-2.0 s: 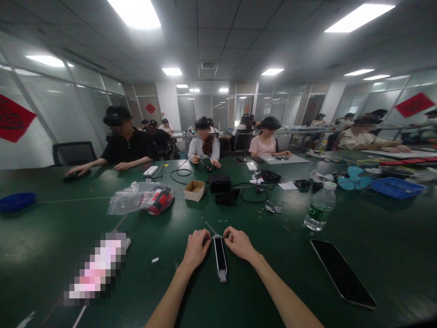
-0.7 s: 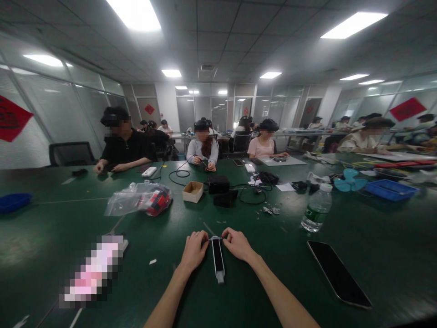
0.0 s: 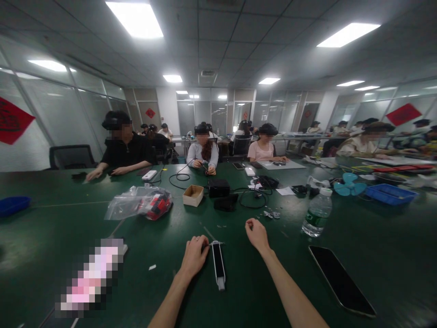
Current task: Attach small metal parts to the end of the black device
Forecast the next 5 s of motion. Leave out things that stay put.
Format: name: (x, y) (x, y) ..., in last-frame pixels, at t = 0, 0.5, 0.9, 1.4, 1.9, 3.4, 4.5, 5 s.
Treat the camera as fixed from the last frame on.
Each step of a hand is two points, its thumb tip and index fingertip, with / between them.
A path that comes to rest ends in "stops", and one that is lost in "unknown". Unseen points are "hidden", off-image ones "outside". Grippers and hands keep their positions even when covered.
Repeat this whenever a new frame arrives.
right hand: (247, 224)/(246, 224) (270, 220)/(271, 215) (265, 217)/(264, 212) (265, 215)/(265, 216) (264, 215)/(264, 216) (226, 239)/(221, 238) (227, 244)/(223, 244) (227, 244)/(222, 245)

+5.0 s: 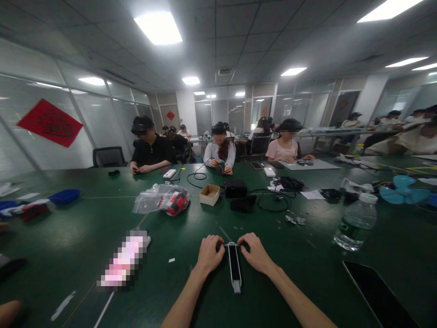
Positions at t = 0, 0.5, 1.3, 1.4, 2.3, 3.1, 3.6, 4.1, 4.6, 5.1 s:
right hand: (243, 246)/(238, 246) (243, 246)/(238, 246) (240, 246)/(239, 247) (240, 246)/(239, 248) (241, 245)/(240, 246) (241, 245)/(239, 246) (241, 245)/(239, 246) (240, 245)/(238, 246) (238, 247)/(239, 245) (272, 223)/(275, 217)

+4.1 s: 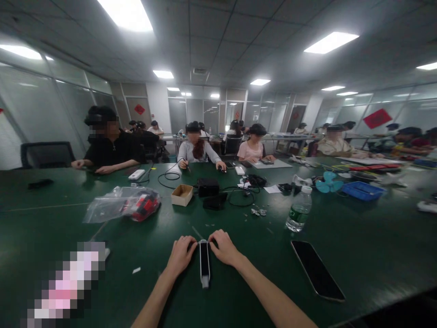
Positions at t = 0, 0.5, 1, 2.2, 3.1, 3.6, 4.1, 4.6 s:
right hand: (211, 245)/(210, 246) (209, 247)/(210, 245) (240, 220)/(243, 214) (255, 215)/(261, 208) (255, 220)/(261, 215) (254, 227)/(259, 219) (237, 234)/(236, 224) (242, 224)/(238, 225)

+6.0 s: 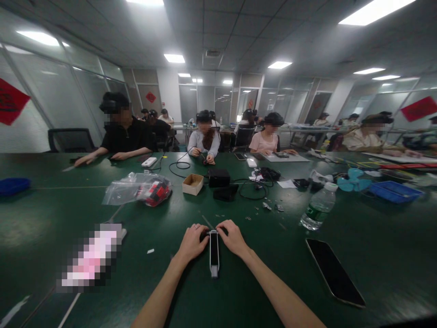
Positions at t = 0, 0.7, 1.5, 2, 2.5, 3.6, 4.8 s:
right hand: (218, 228)/(216, 231) (216, 232)/(215, 234) (222, 226)/(220, 229) (222, 232)/(219, 232) (223, 233)/(219, 233) (222, 233)/(219, 233) (246, 218)/(243, 216)

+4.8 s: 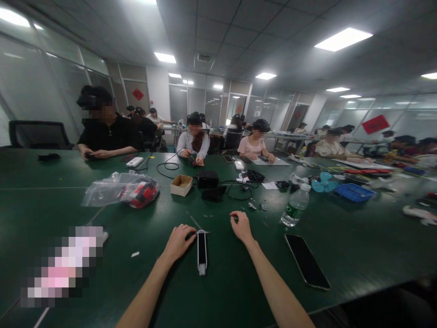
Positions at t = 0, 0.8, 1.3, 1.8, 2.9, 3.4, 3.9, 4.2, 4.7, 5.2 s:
small metal part: hidden hidden hidden hidden hidden hidden (262, 210) (253, 209) (200, 229) (202, 231)
right hand: (233, 217)/(229, 216) (263, 211)/(263, 209) (263, 210)/(262, 211) (262, 212)/(261, 213) (265, 215)/(260, 212) (262, 216)/(259, 214) (262, 212)/(261, 211) (255, 211)/(252, 210) (204, 230)/(201, 229) (206, 232)/(204, 233)

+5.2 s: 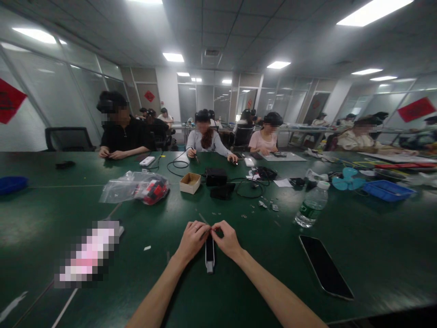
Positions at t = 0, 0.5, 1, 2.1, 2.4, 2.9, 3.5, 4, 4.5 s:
left hand: (208, 231)/(211, 229) (208, 231)/(210, 230) (198, 229)/(199, 228) (201, 232)/(202, 231) (201, 232)/(202, 231) (202, 232)/(203, 231) (201, 233)/(203, 228) stops
right hand: (214, 230)/(212, 230) (213, 230)/(212, 231) (222, 224)/(218, 224) (218, 231)/(215, 231) (218, 231)/(215, 231) (217, 231)/(215, 231) (227, 226)/(222, 223) (248, 217)/(246, 214) (247, 216)/(246, 218)

